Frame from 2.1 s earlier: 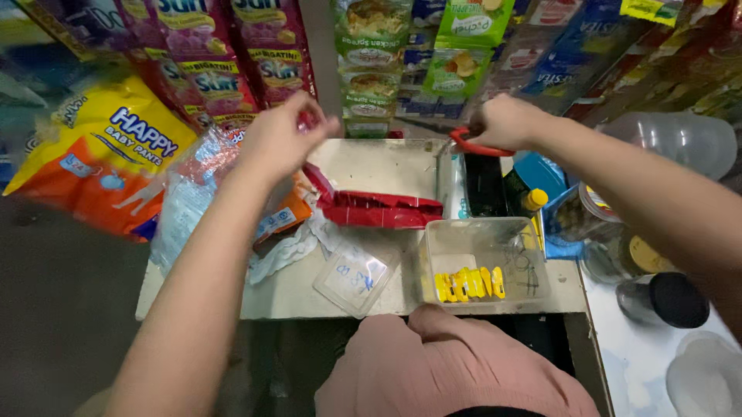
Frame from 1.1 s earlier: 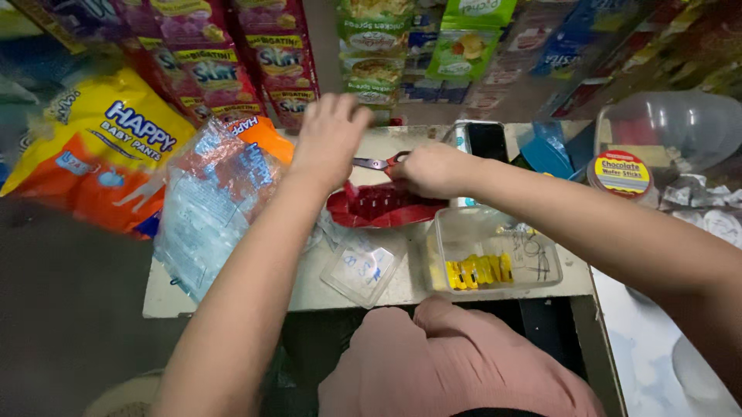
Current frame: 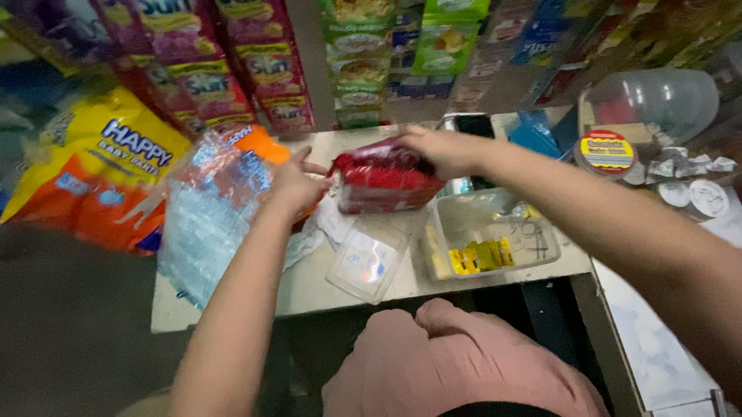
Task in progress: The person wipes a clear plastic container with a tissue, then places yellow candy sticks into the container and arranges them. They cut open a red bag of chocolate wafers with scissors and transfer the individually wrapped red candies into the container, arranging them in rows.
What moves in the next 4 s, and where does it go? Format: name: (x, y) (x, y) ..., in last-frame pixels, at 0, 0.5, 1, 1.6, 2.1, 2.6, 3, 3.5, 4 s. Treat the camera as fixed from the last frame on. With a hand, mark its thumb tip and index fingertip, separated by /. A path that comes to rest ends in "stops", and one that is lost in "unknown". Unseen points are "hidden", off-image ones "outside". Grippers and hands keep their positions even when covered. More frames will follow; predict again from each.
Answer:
red chocolate wafer bag: (385, 180) (369, 184) (355, 185) (383, 187) (411, 192) (404, 181) (405, 180) (401, 180) (394, 177)
bunch of red wrapped wafers: hidden hidden hidden (368, 156) (451, 156) (558, 185) (507, 221) stops
left hand: (327, 186)/(322, 166) (346, 172)/(345, 156) (332, 171)/(330, 128) (338, 178)/(345, 151) (384, 176)/(392, 153) (400, 184)/(372, 153) (400, 185)/(376, 150) (396, 187)/(371, 152) (359, 181)/(360, 144)
right hand: (428, 181)/(390, 148) (394, 197)/(375, 164) (368, 205)/(359, 171) (390, 169)/(378, 144) (469, 133)/(452, 127) (531, 194)/(515, 162) (494, 237)/(472, 233) (478, 236)/(460, 239) (467, 216)/(469, 203)

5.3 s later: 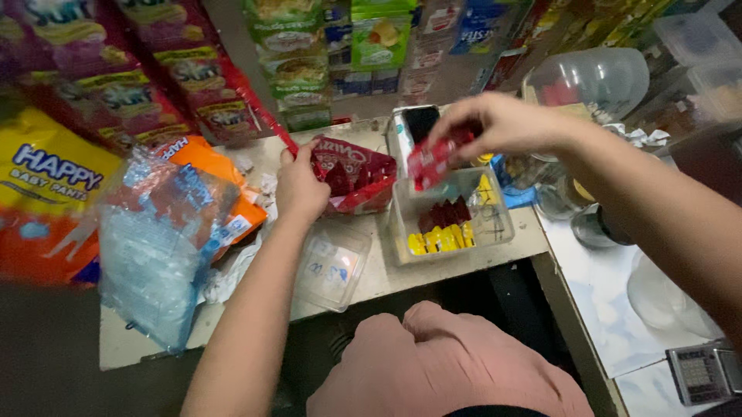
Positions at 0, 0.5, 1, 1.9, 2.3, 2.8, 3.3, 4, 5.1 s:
red chocolate wafer bag: (354, 177) (347, 176) (344, 174) (340, 187) (346, 180) (342, 177) stops
bunch of red wrapped wafers: (438, 160) (404, 215) hidden hidden (421, 213) stops
bunch of red wrapped wafers: hidden hidden hidden (307, 163) (435, 168) (422, 209) (410, 213) (406, 217) (403, 212)
left hand: (319, 183)/(315, 140) (315, 187)/(310, 143) (313, 187)/(305, 145) (306, 189)/(301, 144) (308, 192)/(300, 145) stops
right hand: (452, 167)/(426, 149) (422, 224)/(406, 226) (416, 227)/(414, 225) (302, 179)/(305, 149) (457, 165)/(437, 149) (432, 217)/(409, 204) (420, 223)/(408, 212) (415, 217)/(411, 208) (401, 221)/(398, 207)

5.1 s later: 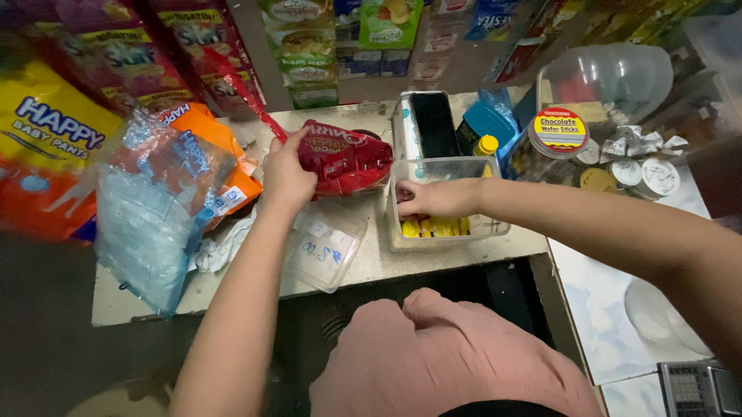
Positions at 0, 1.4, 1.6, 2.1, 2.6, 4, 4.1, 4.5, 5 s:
bunch of red wrapped wafers: hidden hidden hidden (331, 165) (437, 141) (467, 227) (465, 228) (464, 224) (474, 225)
left hand: (308, 172)/(307, 128) (311, 182)/(311, 132) (309, 184)/(310, 136) (319, 187)/(317, 132) (330, 182)/(325, 129) (328, 180)/(320, 129) stops
right hand: (404, 211)/(402, 197) (395, 138)/(389, 133) (350, 187)/(333, 161) (357, 177)/(337, 159) (435, 158)/(431, 160) (476, 228)/(463, 219) (476, 227)/(467, 221) (468, 241)/(457, 220) (469, 225)/(463, 219)

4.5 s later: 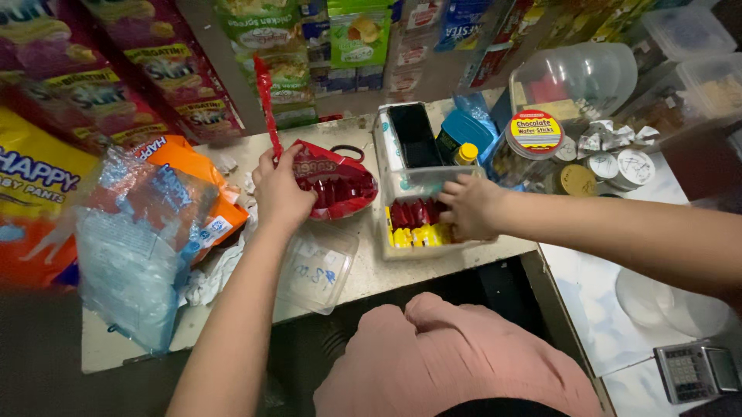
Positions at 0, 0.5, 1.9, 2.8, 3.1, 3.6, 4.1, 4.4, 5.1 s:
red chocolate wafer bag: (335, 183) (334, 183) (314, 180) (328, 206) (335, 208) (338, 206) (338, 211) stops
bunch of red wrapped wafers: (452, 225) (462, 225) (464, 215) stops
bunch of red wrapped wafers: hidden hidden hidden (313, 174) (411, 146) (417, 206) (416, 211) (421, 212) (409, 208)
left hand: (310, 196)/(298, 146) (311, 200)/(297, 143) (286, 218)/(248, 175) (296, 219)/(277, 196) (321, 195)/(288, 145) (287, 194)/(297, 178) (289, 201)/(289, 174) (292, 204)/(287, 176) (289, 224)/(282, 179)
right hand: (457, 241)/(445, 221) (457, 225)/(451, 220) (332, 195)/(330, 190) (322, 187)/(306, 173) (409, 143)/(396, 140) (456, 203)/(424, 204) (448, 201)/(418, 210) (442, 214)/(424, 195) (458, 229)/(408, 212)

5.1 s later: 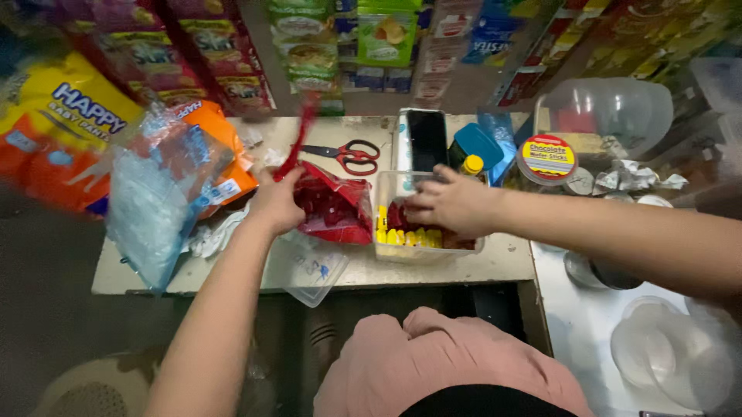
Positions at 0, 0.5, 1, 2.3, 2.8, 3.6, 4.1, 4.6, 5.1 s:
red chocolate wafer bag: (333, 206) (333, 197) (320, 207) (326, 197) (339, 244) stops
bunch of red wrapped wafers: (406, 215) (401, 213) (399, 198) hidden hidden hidden hidden hidden hidden
bunch of red wrapped wafers: hidden hidden hidden (432, 184) (430, 199) (434, 211) (457, 180) (489, 180) (443, 188)
small bunch of red wrapped wafers: hidden hidden hidden hidden hidden (383, 169) (411, 190) (449, 221) (447, 230)
left hand: (295, 211)/(298, 169) (294, 206)/(303, 161) (304, 203)/(315, 158) (294, 186)/(288, 136) (417, 203)/(415, 145) (357, 160)/(394, 165) (424, 207)/(412, 180) (436, 258)/(446, 215) (431, 256)/(435, 218)
right hand: (451, 245)/(406, 219) (432, 223)/(413, 218) (301, 212)/(278, 185) (447, 188)/(423, 155) (447, 207)/(418, 174) (452, 191)/(431, 187) (487, 178)/(475, 163) (522, 171)/(499, 163) (477, 181)/(457, 185)

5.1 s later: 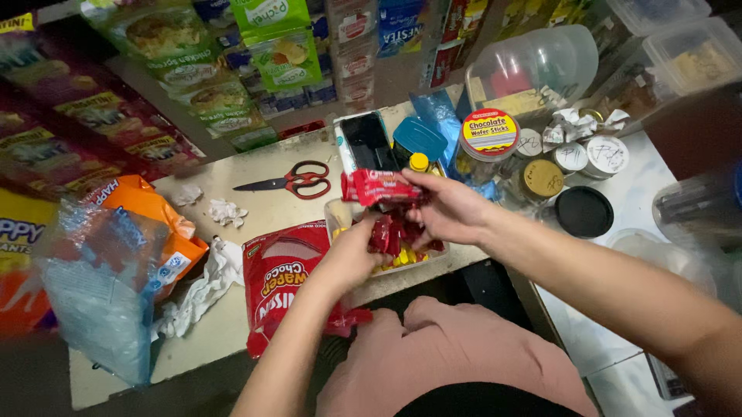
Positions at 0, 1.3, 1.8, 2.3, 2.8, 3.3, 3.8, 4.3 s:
red chocolate wafer bag: (288, 284) (288, 284) (288, 284) (288, 284) (288, 284) (275, 272) (275, 256) (278, 231)
bunch of red wrapped wafers: (380, 189) (420, 172) (366, 214) (353, 226) (351, 224) (348, 222) (343, 217) (343, 217)
small bunch of red wrapped wafers: (391, 235) (393, 233) (406, 245) (378, 240) stops
left hand: (389, 261)/(383, 220) (371, 261)/(405, 231) (388, 253)/(404, 237) (362, 246)/(366, 251) (347, 229)/(350, 219) (274, 310)/(279, 284) (253, 251)/(262, 223) (250, 268)/(254, 217)
right hand: (409, 174)/(392, 182) (443, 170)/(435, 149) (393, 222)/(371, 215) (374, 238)/(359, 236) (371, 239)/(360, 234) (341, 211)/(328, 206) (305, 261)/(300, 256) (278, 235)/(270, 222)

